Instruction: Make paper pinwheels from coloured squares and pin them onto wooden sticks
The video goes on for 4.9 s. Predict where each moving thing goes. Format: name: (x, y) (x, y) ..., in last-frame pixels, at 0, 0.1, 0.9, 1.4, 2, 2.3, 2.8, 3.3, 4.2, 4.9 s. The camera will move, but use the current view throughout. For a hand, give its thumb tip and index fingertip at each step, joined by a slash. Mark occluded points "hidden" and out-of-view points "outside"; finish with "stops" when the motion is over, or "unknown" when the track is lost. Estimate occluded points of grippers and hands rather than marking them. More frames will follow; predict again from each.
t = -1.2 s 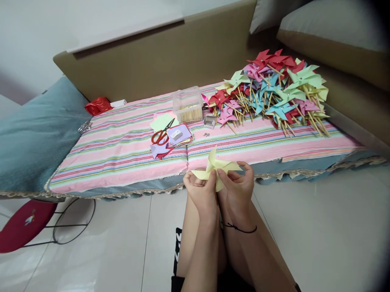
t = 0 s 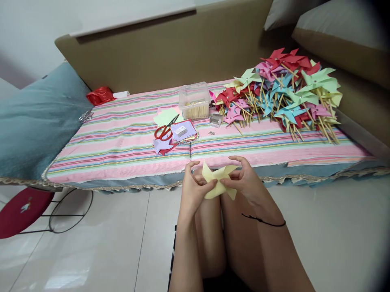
yellow paper pinwheel: (219, 181) (218, 180) (189, 162) (190, 161) (196, 165) (206, 170) (212, 178) (213, 176) (211, 173) (212, 173)
small metal pin: hidden hidden (211, 133) (212, 135) (224, 150) (211, 173) (217, 181) (217, 179) (214, 175) (215, 174)
left hand: (219, 179)/(201, 164) (218, 179)/(200, 165) (187, 159)/(174, 163) (188, 157)/(177, 161) (193, 162)/(176, 164) (207, 170)/(183, 167) (216, 178)/(187, 171) (216, 176)/(188, 170) (214, 174)/(189, 167) (214, 173)/(190, 166)
right hand: (221, 179)/(229, 159) (220, 179)/(227, 159) (213, 139)/(209, 135) (213, 137)/(212, 136) (226, 149)/(229, 145) (217, 174)/(214, 175) (221, 179)/(221, 182) (220, 177)/(220, 179) (219, 174)/(218, 176) (218, 175)/(218, 175)

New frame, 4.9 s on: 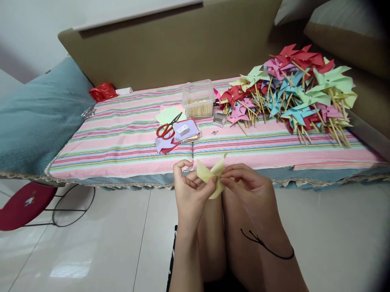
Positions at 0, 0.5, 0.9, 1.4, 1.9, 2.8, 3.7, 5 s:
yellow paper pinwheel: (216, 176) (216, 176) (218, 177) (221, 181) (224, 182) (222, 184) (224, 181) hidden
left hand: (218, 176)/(192, 168) (219, 178)/(193, 169) (219, 178)/(193, 169) (222, 181)/(196, 167) (223, 183)/(197, 166) (224, 183)/(198, 169) (230, 184)/(208, 164) unknown
right hand: (222, 178)/(222, 179) (223, 178)/(223, 179) (223, 181)/(239, 168) (226, 184)/(247, 160) (230, 185)/(251, 160) (227, 183)/(251, 160) (228, 180)/(239, 156) (189, 107)/(192, 106)

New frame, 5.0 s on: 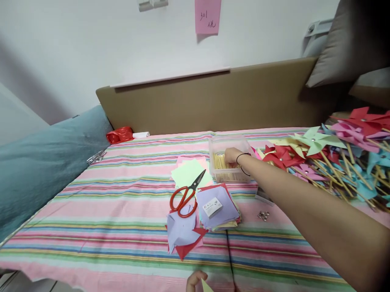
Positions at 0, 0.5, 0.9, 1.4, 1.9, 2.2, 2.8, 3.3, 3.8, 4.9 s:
right hand: (220, 162)/(222, 160) (218, 164)/(220, 163) (233, 151)/(228, 151) unknown

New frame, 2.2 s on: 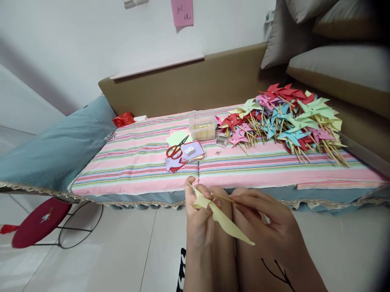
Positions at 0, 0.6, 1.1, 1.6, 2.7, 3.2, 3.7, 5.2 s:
yellow paper pinwheel: (214, 210) (214, 210) (214, 212) (213, 212) (214, 218) (214, 220) (215, 220) (210, 232)
wooden stick: (235, 203) (233, 202) (228, 202) (227, 203) (227, 207) (228, 208) (228, 208) (225, 218)
left hand: (209, 201)/(194, 181) (208, 201)/(188, 182) (211, 206)/(190, 181) (208, 208)/(187, 179) (202, 198)/(188, 179) (205, 203)/(189, 180) (205, 199)/(190, 181) (194, 230)/(179, 194)
right hand: (239, 205)/(231, 201) (238, 206)/(227, 200) (240, 207)/(230, 201) (240, 208)/(229, 203) (239, 213)/(231, 204) (238, 213)/(230, 204) (238, 214)/(230, 204) (231, 221)/(224, 214)

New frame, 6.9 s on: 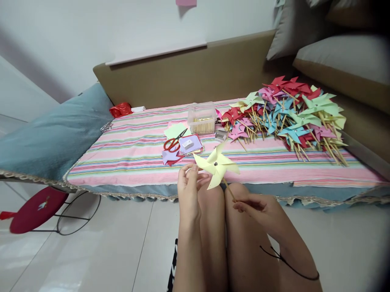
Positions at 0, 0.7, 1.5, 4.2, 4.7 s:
yellow paper pinwheel: (216, 165) (213, 168) (227, 154) hidden hidden
small metal pin: (216, 164) (213, 168) (227, 154) hidden hidden
wooden stick: (229, 189) (228, 192) (235, 179) hidden hidden
left hand: (197, 165)/(195, 166) (220, 178)/(212, 171) (231, 173)/(227, 172) unknown
right hand: (236, 203)/(231, 203) (235, 205)/(230, 206) (240, 192)/(236, 195) unknown

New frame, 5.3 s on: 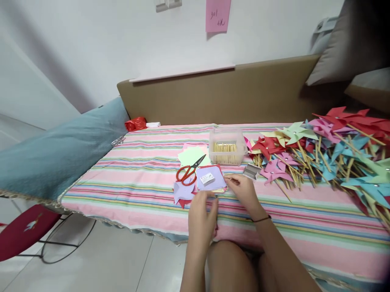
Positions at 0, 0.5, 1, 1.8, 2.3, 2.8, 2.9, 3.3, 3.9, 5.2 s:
purple paper square: (210, 178) (211, 177) (211, 177) (235, 173) (265, 219) outside outside outside outside outside
left hand: (217, 204)/(217, 201) (209, 184)/(205, 178) (205, 180)/(201, 178) (211, 180)/(206, 175) (234, 195)/(246, 197) outside outside outside outside outside
right hand: (228, 180)/(224, 179) (220, 179)/(218, 175) (218, 178)/(219, 181) (244, 174)/(241, 177) (287, 230)/(277, 227) outside outside unknown

